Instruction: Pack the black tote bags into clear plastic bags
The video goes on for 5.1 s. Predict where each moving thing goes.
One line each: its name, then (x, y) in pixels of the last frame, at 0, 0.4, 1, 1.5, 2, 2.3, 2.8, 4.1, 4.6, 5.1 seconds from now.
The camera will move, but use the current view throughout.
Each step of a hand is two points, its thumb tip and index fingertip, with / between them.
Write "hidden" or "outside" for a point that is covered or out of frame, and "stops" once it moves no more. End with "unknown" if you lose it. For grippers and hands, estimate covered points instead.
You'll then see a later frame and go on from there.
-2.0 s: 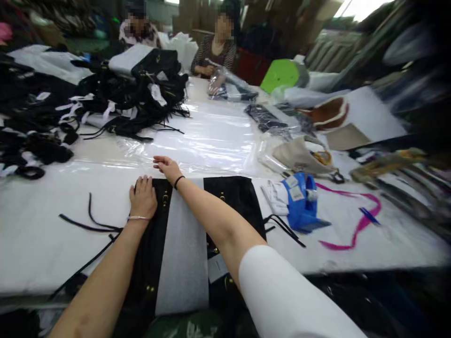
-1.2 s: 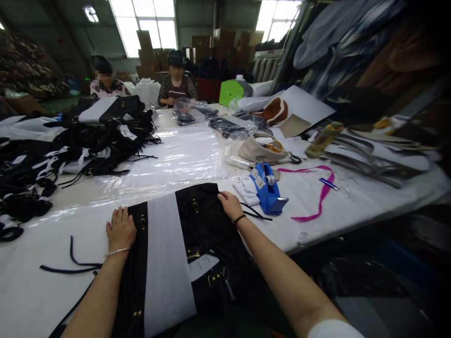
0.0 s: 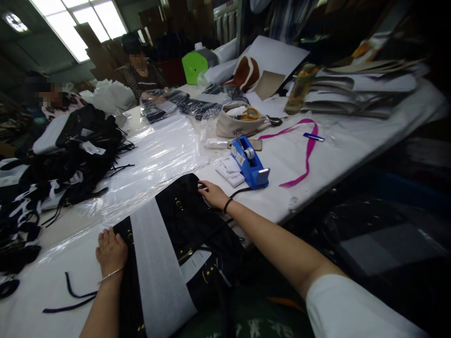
black tote bag with white paper band: (173, 252) (170, 250) (180, 242) (179, 243) (179, 244) (177, 246) (174, 252) (179, 247) stops
left hand: (118, 235)/(111, 228) (111, 231)/(107, 225) (188, 192)/(187, 190) (188, 192)/(188, 190) (189, 192)/(189, 191) (189, 192)/(189, 192) (187, 188)/(184, 192) (185, 186)/(198, 176) (192, 188)/(192, 197) (190, 191)/(197, 196)
right hand: (198, 192)/(196, 184) (195, 182)/(192, 181) (192, 189)/(189, 182) (198, 184)/(195, 184) (196, 189)/(195, 188) (208, 176)/(207, 177) (221, 180)/(217, 177) (198, 181)/(197, 180) (198, 181)/(199, 180) (201, 186)/(198, 184)

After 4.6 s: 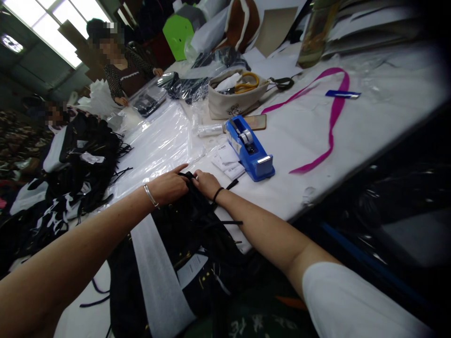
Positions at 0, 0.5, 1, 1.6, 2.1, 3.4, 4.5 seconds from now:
left hand: (181, 192)/(182, 202) (181, 193)/(190, 197) (176, 188)/(195, 180) (174, 182)/(185, 170) (171, 183)/(185, 169) (186, 176)/(187, 179) (195, 173)/(188, 178)
right hand: (192, 179)/(194, 177) (194, 185)/(193, 182) (198, 223)/(198, 214) (195, 183)/(195, 179) (201, 171)/(203, 175) (195, 182)/(196, 170) (200, 199)/(199, 192)

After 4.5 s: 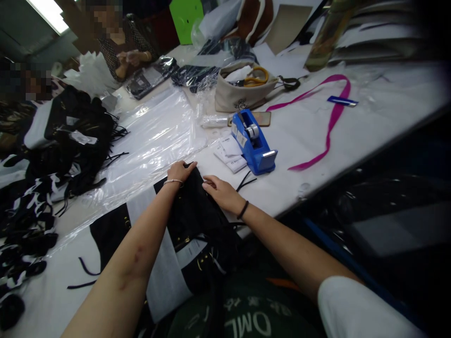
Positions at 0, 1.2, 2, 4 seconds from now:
black tote bag with white paper band: (168, 239) (163, 240) (157, 242) (174, 241)
left hand: (197, 163)/(188, 168) (195, 162)/(189, 166) (195, 162)/(188, 165) (139, 162)/(146, 162)
right hand: (202, 187)/(201, 182) (230, 224)/(229, 222) (251, 250)/(252, 253) (172, 172)/(174, 161)

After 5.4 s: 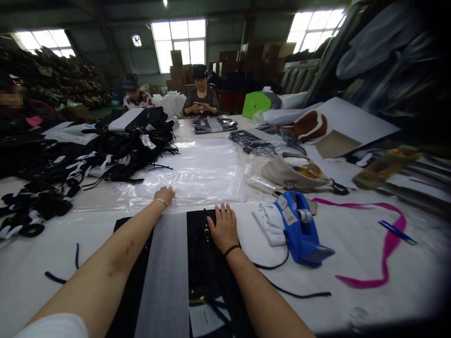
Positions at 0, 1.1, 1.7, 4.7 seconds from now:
black tote bag with white paper band: (180, 272) (176, 277) (170, 287) (183, 257)
clear plastic bag: (194, 172) (189, 178) (190, 187) (200, 180)
left hand: (176, 196)/(175, 192) (187, 213)/(184, 219) (172, 209)/(172, 219) (131, 216)/(133, 222)
right hand: (210, 218)/(217, 206) (205, 213)/(209, 199) (198, 239)/(199, 237) unknown

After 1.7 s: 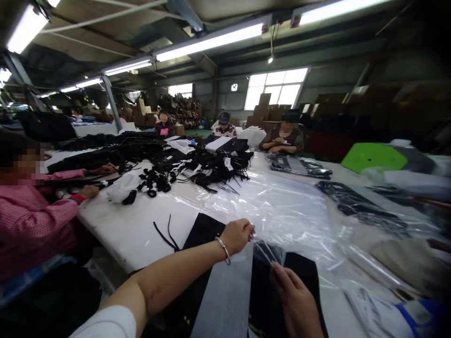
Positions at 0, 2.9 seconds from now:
black tote bag with white paper band: (236, 291) (235, 280)
left hand: (256, 226)/(254, 235) (205, 215)/(203, 220)

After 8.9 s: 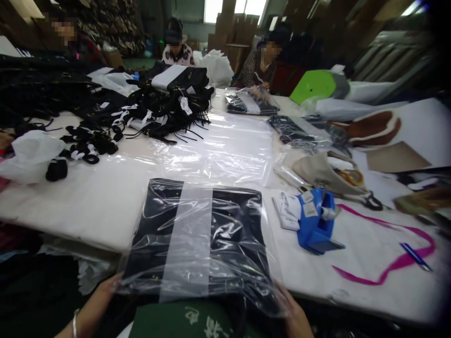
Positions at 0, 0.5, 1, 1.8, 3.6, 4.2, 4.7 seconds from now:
black tote bag with white paper band: (199, 242) (199, 242) (208, 201) (210, 215) (209, 210) (213, 211) (208, 199)
clear plastic bag: (199, 242) (201, 233) (208, 205) (212, 216) (196, 212) (209, 223) (210, 210)
left hand: (131, 267)/(141, 265) (129, 291)/(142, 283) unknown
right hand: (274, 293)/(266, 279) (276, 319)/(266, 300) (278, 275)/(272, 261) (184, 228)/(175, 216) (213, 281)/(207, 259) (289, 273)/(284, 259) (295, 275)/(286, 260)

